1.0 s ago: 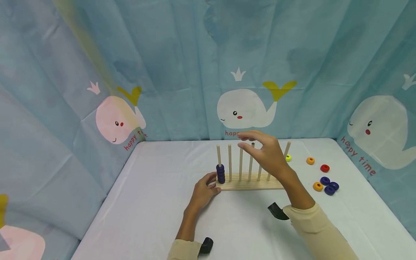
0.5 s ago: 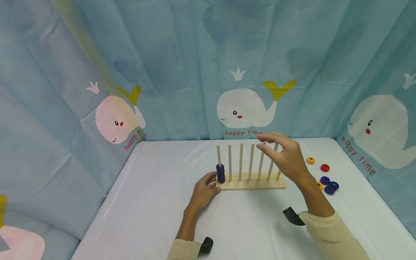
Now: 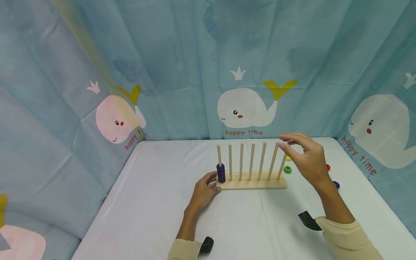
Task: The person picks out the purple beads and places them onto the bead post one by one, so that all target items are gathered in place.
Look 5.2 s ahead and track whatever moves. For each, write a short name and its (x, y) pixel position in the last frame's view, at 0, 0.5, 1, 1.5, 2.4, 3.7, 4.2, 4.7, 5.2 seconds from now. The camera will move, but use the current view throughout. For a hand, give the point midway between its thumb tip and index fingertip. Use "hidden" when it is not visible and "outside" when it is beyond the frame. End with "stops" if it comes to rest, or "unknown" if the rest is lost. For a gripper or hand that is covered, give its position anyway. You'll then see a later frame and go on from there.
purple bead: (325, 180) (325, 180) (325, 180) (325, 180) (325, 180) (324, 180) (325, 177) (325, 167) (322, 163)
right hand: (278, 143) (294, 147) (308, 153) (323, 159) (326, 170) (325, 180) (325, 177) (323, 167) (320, 162)

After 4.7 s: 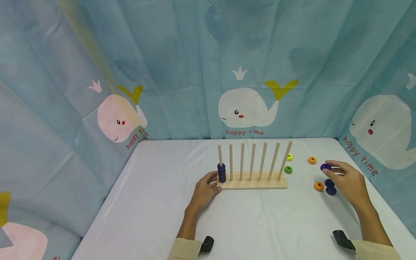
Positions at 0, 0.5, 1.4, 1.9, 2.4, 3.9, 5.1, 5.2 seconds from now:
purple bead: (326, 168) (322, 163) (315, 150) (309, 144) (299, 140) (258, 137) (228, 141) (227, 141)
right hand: (324, 167) (320, 163) (313, 150) (307, 144) (298, 141) (254, 138) (224, 142) (223, 142)

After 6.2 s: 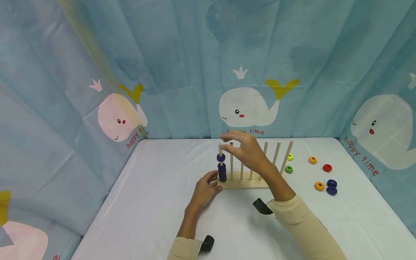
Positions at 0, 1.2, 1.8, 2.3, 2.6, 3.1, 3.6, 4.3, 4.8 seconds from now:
right hand: (217, 143) (251, 141) (279, 146) (296, 151) (306, 154) (322, 155) (330, 160) (332, 170) (331, 176)

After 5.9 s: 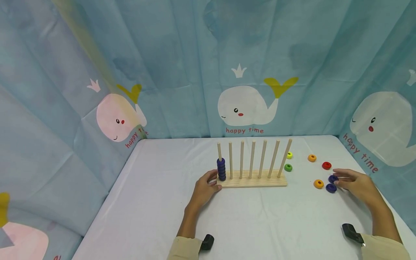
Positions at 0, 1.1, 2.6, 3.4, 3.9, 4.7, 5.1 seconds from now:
purple bead: (333, 179) (331, 166) (307, 139) (285, 130) (269, 130) (247, 135) (238, 138)
right hand: (336, 179) (331, 165) (305, 140) (284, 132) (267, 132) (243, 136) (233, 139)

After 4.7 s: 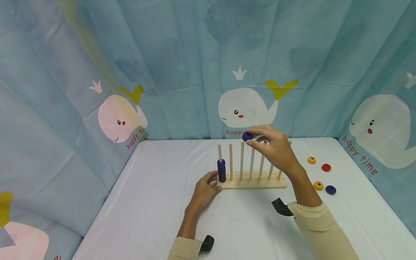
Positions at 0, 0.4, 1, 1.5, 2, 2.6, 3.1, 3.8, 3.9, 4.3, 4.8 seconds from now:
purple bead: (248, 136) (238, 139) (229, 141) (223, 142) (220, 143) (221, 159) stops
right hand: (244, 138) (234, 140) (225, 142) (220, 143) (216, 143) (221, 143) (237, 142) (267, 143) (274, 143) (289, 147) (305, 154)

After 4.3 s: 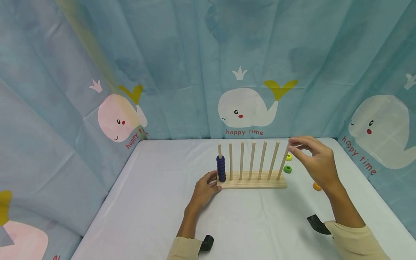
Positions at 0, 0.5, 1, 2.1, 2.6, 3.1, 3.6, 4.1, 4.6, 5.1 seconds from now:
purple bead: (330, 190) (330, 190) (330, 190) (330, 190) (330, 189) (330, 189) (330, 185) (330, 177) (325, 171) (318, 162)
right hand: (288, 147) (305, 154) (320, 162) (328, 176) (328, 182) (329, 186) (329, 185) (329, 177) (322, 172) (315, 163)

